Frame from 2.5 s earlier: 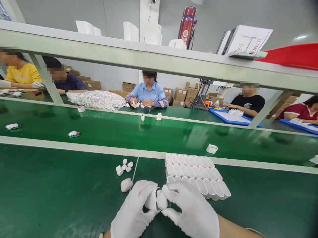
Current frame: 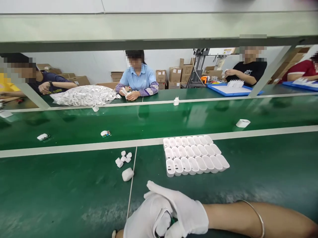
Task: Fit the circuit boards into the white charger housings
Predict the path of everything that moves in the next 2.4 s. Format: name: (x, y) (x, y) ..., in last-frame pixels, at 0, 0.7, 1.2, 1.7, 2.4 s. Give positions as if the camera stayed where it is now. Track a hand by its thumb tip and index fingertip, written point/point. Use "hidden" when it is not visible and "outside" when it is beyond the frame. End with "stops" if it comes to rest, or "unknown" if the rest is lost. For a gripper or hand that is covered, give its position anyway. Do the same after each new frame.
white charger housing: (162, 223) (168, 213) (174, 214) (173, 213) (171, 212)
left hand: (177, 204)/(175, 195) (172, 204)/(169, 197) (166, 203)/(163, 197) unknown
right hand: outside/(149, 183) outside/(146, 189) outside/(146, 199) (163, 209)/(150, 193) (163, 210)/(158, 209)

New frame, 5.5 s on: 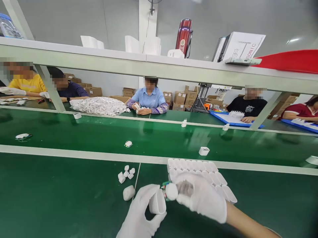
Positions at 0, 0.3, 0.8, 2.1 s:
white charger housing: (157, 202) (159, 204) (161, 204) outside
circuit board with white pad: (170, 191) (169, 203) (168, 207) outside
left hand: (157, 211)/(158, 188) (160, 213)/(159, 191) (162, 213)/(160, 191) (159, 197)/(157, 221)
right hand: (175, 195)/(172, 185) (178, 209)/(171, 200) (177, 214)/(171, 204) outside

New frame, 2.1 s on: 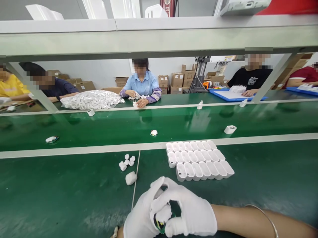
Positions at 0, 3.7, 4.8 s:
white charger housing: (159, 218) (162, 212) hidden
circuit board with white pad: (154, 133) (202, 130) hidden
left hand: (158, 180)/(158, 199) (166, 209)/(163, 182) unknown
right hand: outside/(155, 217) (198, 124)/(199, 123) unknown

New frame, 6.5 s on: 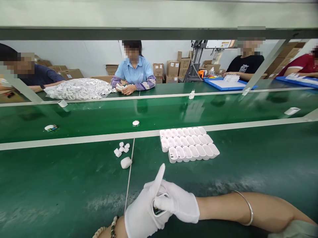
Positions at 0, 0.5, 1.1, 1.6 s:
left hand: (172, 211)/(173, 201) (172, 195)/(171, 186) (170, 205)/(172, 190) (164, 197)/(173, 190)
right hand: (154, 202)/(146, 200) (154, 201)/(145, 196) (154, 228)/(143, 186) (154, 212)/(147, 183)

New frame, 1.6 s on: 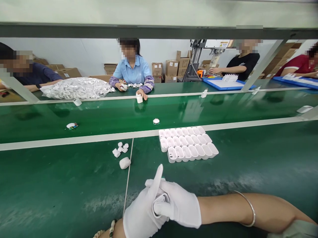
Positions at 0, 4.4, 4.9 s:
white charger housing: (160, 206) (158, 193) (159, 202)
circuit board with white pad: hidden (158, 194) (159, 202)
circuit board with white pad: (156, 121) (206, 142) hidden
left hand: (164, 197)/(173, 190) (164, 192)/(157, 165) (168, 210)/(157, 165)
right hand: (153, 213)/(146, 184) (205, 146)/(204, 146) (174, 191)/(171, 196)

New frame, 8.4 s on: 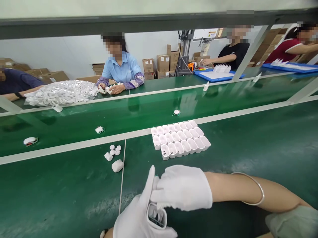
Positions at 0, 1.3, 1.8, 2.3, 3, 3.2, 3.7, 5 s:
white charger housing: (157, 216) (155, 193) (184, 103) (191, 106) stops
white charger housing: (157, 142) (157, 142) (157, 142) (155, 142) (138, 173) (142, 184) (146, 191) (156, 194)
circuit board with white pad: (157, 216) (156, 193) hidden hidden hidden hidden hidden hidden
circuit board with white pad: (176, 112) (176, 112) (176, 112) (174, 121) (171, 137) (159, 173) (155, 188) (156, 193)
left hand: (169, 226)/(147, 169) (153, 187)/(140, 162) unknown
right hand: (164, 206)/(161, 203) (157, 193)/(153, 190) (183, 93)/(182, 94) (204, 101)/(207, 102) (173, 143)/(167, 127) (165, 181)/(159, 165) (157, 205)/(158, 189) (162, 179)/(160, 185)

